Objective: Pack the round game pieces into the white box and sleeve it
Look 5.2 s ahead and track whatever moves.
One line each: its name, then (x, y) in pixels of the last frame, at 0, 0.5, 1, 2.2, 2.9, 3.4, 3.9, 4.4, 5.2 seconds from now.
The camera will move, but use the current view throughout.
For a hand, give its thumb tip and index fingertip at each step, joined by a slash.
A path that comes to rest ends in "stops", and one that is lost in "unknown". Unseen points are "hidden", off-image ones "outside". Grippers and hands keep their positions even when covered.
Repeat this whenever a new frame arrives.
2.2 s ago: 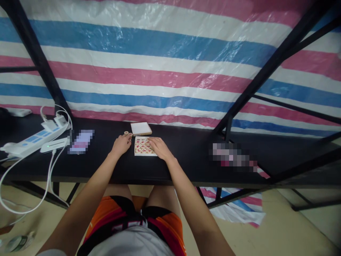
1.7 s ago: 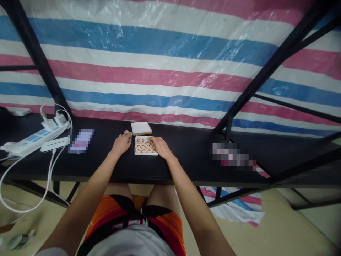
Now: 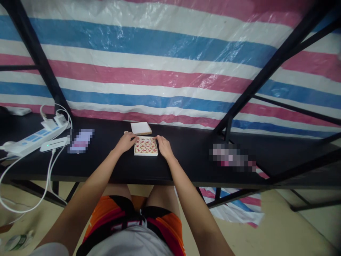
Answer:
left hand: (138, 138)/(139, 140) (126, 133)/(125, 128) (125, 136)/(125, 135) (133, 135)/(137, 135) (145, 142)/(145, 141) (145, 141)/(146, 140) (145, 140)/(146, 140) (146, 142)/(146, 142) (130, 138)/(131, 136)
right hand: (159, 136)/(153, 140) (160, 138)/(155, 139) (160, 142)/(155, 140) stops

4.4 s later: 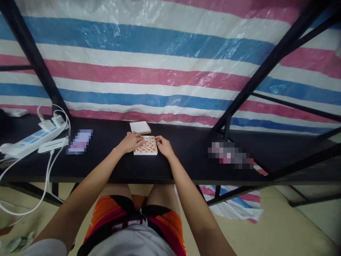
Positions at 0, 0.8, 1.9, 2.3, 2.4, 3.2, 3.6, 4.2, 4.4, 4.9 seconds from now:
printed yellow box lid with white inside: (140, 128) (140, 128) (140, 128) (141, 127) (140, 127) (143, 125) (146, 138) (145, 144) (145, 139) (145, 132)
round wooden game piece: (128, 133) (130, 134) (147, 136) hidden hidden hidden hidden hidden hidden hidden
left hand: (145, 141)/(145, 141) (129, 138)/(130, 136) (147, 138)/(147, 139) (134, 129)/(135, 126) (133, 132)/(134, 130) (132, 133)/(134, 131) (132, 138)/(138, 135) (138, 144)/(139, 135) (138, 138)/(134, 135) (140, 135)/(138, 130)
right hand: (158, 142)/(154, 139) (158, 142)/(154, 139) (158, 142)/(153, 139) (159, 142)/(154, 137) (159, 141)/(154, 137) (156, 137)/(158, 131) (160, 136)/(155, 134) (152, 141)/(155, 138) (150, 137)/(153, 139) (150, 136)/(153, 129)

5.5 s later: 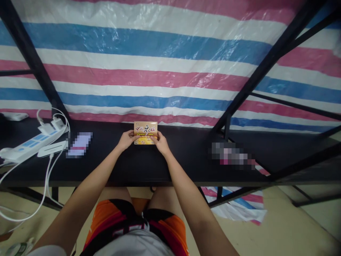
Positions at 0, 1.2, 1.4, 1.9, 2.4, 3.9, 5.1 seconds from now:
white box of game pieces: hidden (146, 132) (146, 131) (147, 132) hidden (146, 131) (143, 126)
printed yellow box lid with white inside: (145, 133) hidden hidden (138, 130) (147, 133) (146, 140) hidden
left hand: (141, 137)/(139, 133) (140, 135)/(139, 135) (140, 134)/(139, 134) (144, 137)/(141, 132) (144, 138)/(144, 131) (134, 134)/(136, 129) (136, 130)/(136, 127)
right hand: (151, 137)/(152, 132) (152, 134)/(152, 132) (152, 134)/(151, 131) (152, 135)/(153, 131) (150, 136)/(151, 133) (155, 139)/(154, 133) (173, 131)/(174, 130)

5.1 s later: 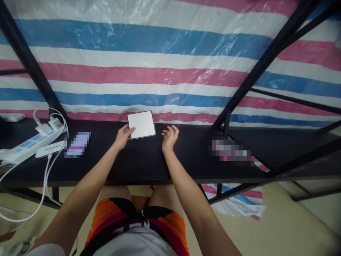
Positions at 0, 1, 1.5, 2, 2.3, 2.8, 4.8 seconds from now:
white box of game pieces: (141, 124) hidden hidden hidden hidden hidden (145, 145)
printed yellow box lid with white inside: hidden (145, 135) (145, 135) (145, 138) (145, 143) (145, 144) (147, 124)
left hand: (135, 128)/(134, 126) (138, 136)/(138, 130) (139, 136)/(135, 125) (139, 133)/(136, 126) (140, 138)/(138, 134) (139, 138)/(137, 135) (136, 132)/(134, 119)
right hand: (172, 129)/(173, 128) (155, 134)/(151, 134) (152, 134)/(151, 134) (153, 132)/(153, 138) (152, 136)/(154, 135) (152, 137)/(153, 137) unknown

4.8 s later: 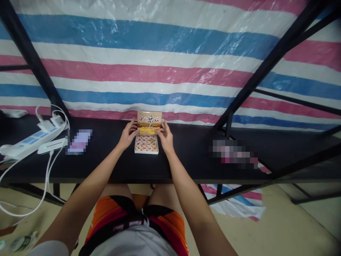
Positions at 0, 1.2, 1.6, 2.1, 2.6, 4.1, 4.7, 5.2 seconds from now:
round wooden game piece: hidden hidden hidden hidden (154, 136) (160, 133) stops
left hand: (138, 130)/(136, 117) (140, 129)/(139, 125) (136, 132)/(138, 130) (136, 150)/(141, 132) (137, 150)/(140, 132) (135, 134)/(136, 134) stops

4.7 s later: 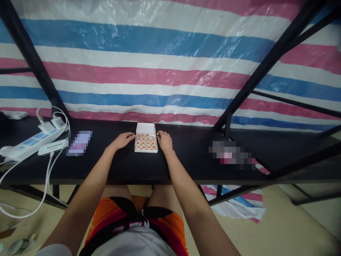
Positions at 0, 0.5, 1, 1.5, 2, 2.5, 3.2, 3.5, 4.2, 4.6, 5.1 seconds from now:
round wooden game piece: hidden hidden hidden hidden (154, 139) (164, 137) (161, 135) stops
round wooden game piece: hidden hidden hidden hidden hidden hidden hidden hidden (150, 140) (150, 139) (165, 135)
right hand: (158, 137)/(158, 133) (161, 136)/(161, 134) (161, 139)/(158, 133) (159, 137)/(156, 135) (154, 141)/(153, 139) (165, 136)/(166, 136) (164, 140)/(160, 135) (164, 140)/(159, 135) (151, 141)/(147, 141) (150, 141)/(149, 139) (164, 135)/(162, 135)

